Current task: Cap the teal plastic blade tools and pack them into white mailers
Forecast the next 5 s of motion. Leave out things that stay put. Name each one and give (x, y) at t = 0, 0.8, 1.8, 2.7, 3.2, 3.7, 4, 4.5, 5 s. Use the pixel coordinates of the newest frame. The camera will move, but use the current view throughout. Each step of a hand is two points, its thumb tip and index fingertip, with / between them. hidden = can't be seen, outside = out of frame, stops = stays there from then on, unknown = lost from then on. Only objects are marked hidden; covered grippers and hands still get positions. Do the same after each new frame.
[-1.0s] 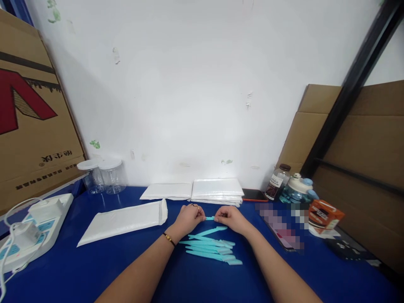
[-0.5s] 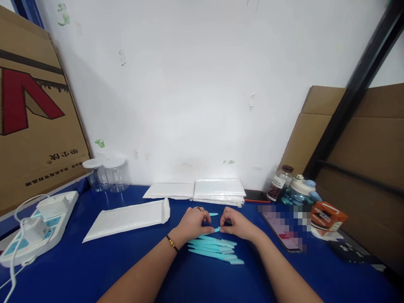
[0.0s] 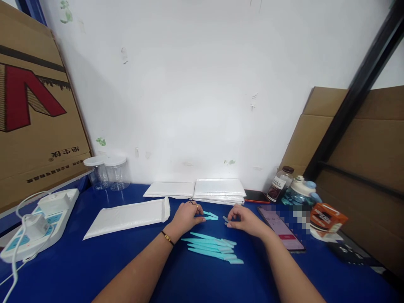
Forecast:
teal plastic blade tool: (213, 238) (204, 221) hidden hidden hidden hidden hidden hidden hidden
teal plastic blade tool: hidden hidden hidden (208, 237) (201, 223) hidden hidden hidden hidden
teal plastic blade tool: hidden hidden hidden hidden (212, 252) (210, 234) (200, 220) hidden hidden
teal plastic blade tool: hidden hidden hidden hidden (210, 258) (210, 258) (210, 258) (209, 247) (211, 223)
left hand: (206, 221)/(203, 216) (204, 221)/(203, 216) (208, 245)/(206, 236) (211, 245)/(209, 236) (208, 232)/(206, 220) (209, 236)/(206, 233) (206, 229)/(204, 218) (213, 251)/(210, 246) (207, 225)/(203, 222)
right hand: (228, 226)/(229, 221) (231, 223)/(231, 223) (224, 242)/(224, 239) (220, 247)/(221, 243) (229, 239)/(229, 234) (225, 239)/(225, 240) (231, 225)/(231, 223) (229, 256)/(227, 249) (231, 230)/(233, 232)

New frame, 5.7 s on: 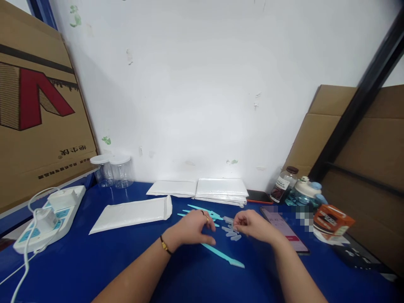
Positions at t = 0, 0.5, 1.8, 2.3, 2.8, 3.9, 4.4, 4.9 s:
teal plastic blade tool: (221, 254) (212, 230) (209, 231) (211, 232) (210, 232) (207, 222) (206, 221) (211, 245)
translucent blade cap: (237, 263) (230, 233) (233, 251) (233, 251) (233, 251) (236, 217) (229, 223) hidden
left hand: (215, 246)/(214, 232) (212, 231)/(209, 230) (205, 231)/(205, 234) (207, 231)/(205, 235) (206, 231)/(206, 236) (208, 224)/(203, 227) (207, 222)/(204, 227) (211, 254)/(209, 248)
right hand: (234, 228)/(236, 231) (230, 235)/(236, 243) (276, 202)/(265, 192) (269, 202)/(260, 191) (266, 200)/(256, 190) (234, 217)/(234, 214) (229, 223)/(234, 224) (236, 240)/(236, 236)

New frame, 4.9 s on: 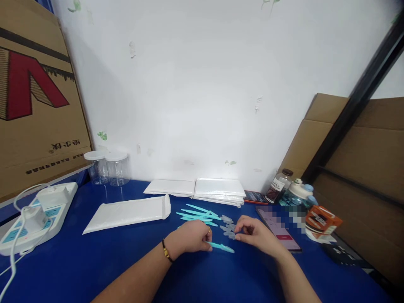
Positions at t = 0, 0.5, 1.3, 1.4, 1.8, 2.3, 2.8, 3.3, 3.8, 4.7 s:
teal plastic blade tool: (211, 244) (210, 244) (209, 225) (209, 225) (211, 230) (209, 248) stops
translucent blade cap: hidden hidden hidden hidden hidden hidden hidden (233, 224) (222, 222) hidden
left hand: (211, 254)/(208, 247) (206, 248)/(206, 238) (204, 226)/(203, 226) (204, 226)/(204, 227) (208, 233)/(206, 232) (196, 222)/(196, 218) (197, 220)/(198, 214) (202, 214)/(200, 216) (209, 219)/(206, 221) (197, 222)/(196, 225)
right hand: (235, 239)/(235, 235) (237, 239)/(235, 237) (238, 229)/(238, 227) (236, 227)/(239, 226) (227, 233)/(231, 231) (240, 237)/(237, 234) (236, 238)/(237, 238) (232, 222)/(231, 223) (227, 223)/(227, 225) (233, 234)/(230, 236)

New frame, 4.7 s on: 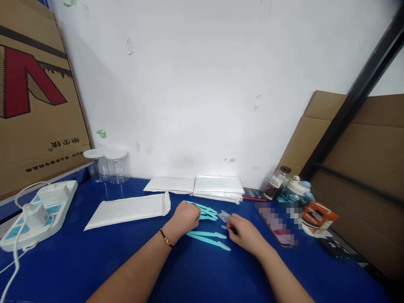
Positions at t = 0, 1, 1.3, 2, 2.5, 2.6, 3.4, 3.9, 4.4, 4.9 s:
translucent blade cap: hidden (225, 219) (222, 233) (220, 232) hidden hidden hidden hidden hidden hidden
left hand: (196, 218)/(196, 221) (212, 220)/(210, 229) (211, 226)/(208, 229) (200, 212)/(200, 212) (206, 216)/(205, 215) (207, 216)/(205, 216) (200, 218)/(199, 219) (202, 218)/(200, 218) (208, 223)/(205, 222) (197, 216)/(197, 218)
right hand: (232, 229)/(229, 231) (231, 219)/(228, 221) (227, 232)/(224, 235) (233, 225)/(232, 228) (231, 223)/(231, 227) (230, 223)/(230, 227) (220, 220)/(221, 222) (221, 224)/(221, 226) (218, 225)/(218, 227) (238, 222)/(237, 221)

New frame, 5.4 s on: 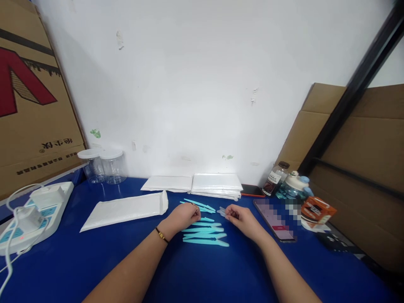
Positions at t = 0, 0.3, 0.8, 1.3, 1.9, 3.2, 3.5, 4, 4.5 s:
translucent blade cap: (223, 214) (221, 216) (218, 225) hidden hidden hidden hidden hidden hidden
left hand: (200, 217)/(198, 221) (203, 216)/(201, 221) (205, 222)/(204, 224) (194, 208)/(194, 210) (203, 210)/(201, 214) (197, 211)/(196, 212) (197, 211)/(196, 211) (200, 211)/(198, 212) (196, 207)/(198, 202)
right hand: (227, 216)/(227, 217) (225, 217)/(225, 219) (223, 223)/(221, 224) (228, 217)/(227, 218) (228, 210)/(227, 211) (223, 213)/(222, 217) (223, 213)/(222, 217) (222, 212)/(221, 215) (226, 210)/(223, 207)

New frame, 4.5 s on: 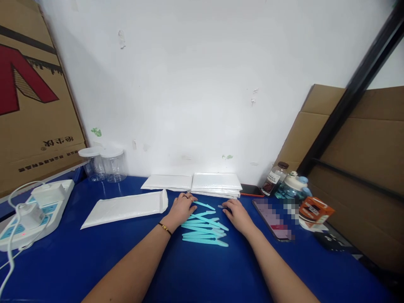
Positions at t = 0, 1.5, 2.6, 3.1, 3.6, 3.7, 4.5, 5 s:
white padded mailer: (126, 208) (126, 208) (126, 208) (126, 208) (126, 208) (126, 208) (126, 208) (133, 212)
bundle of teal blade tools: (205, 230) (214, 235) (201, 243) (217, 233) (219, 245) (215, 240) (262, 264) (262, 259)
left hand: (196, 206)/(197, 201) (215, 247)/(212, 232) (200, 247)/(200, 233) (221, 239)/(223, 226) unknown
right hand: (225, 209)/(222, 206) (224, 232)/(229, 217) (219, 232)/(213, 222) (213, 230)/(203, 221) (208, 252)/(215, 215) (207, 248)/(209, 228) (249, 245)/(244, 242) (252, 232)/(246, 241)

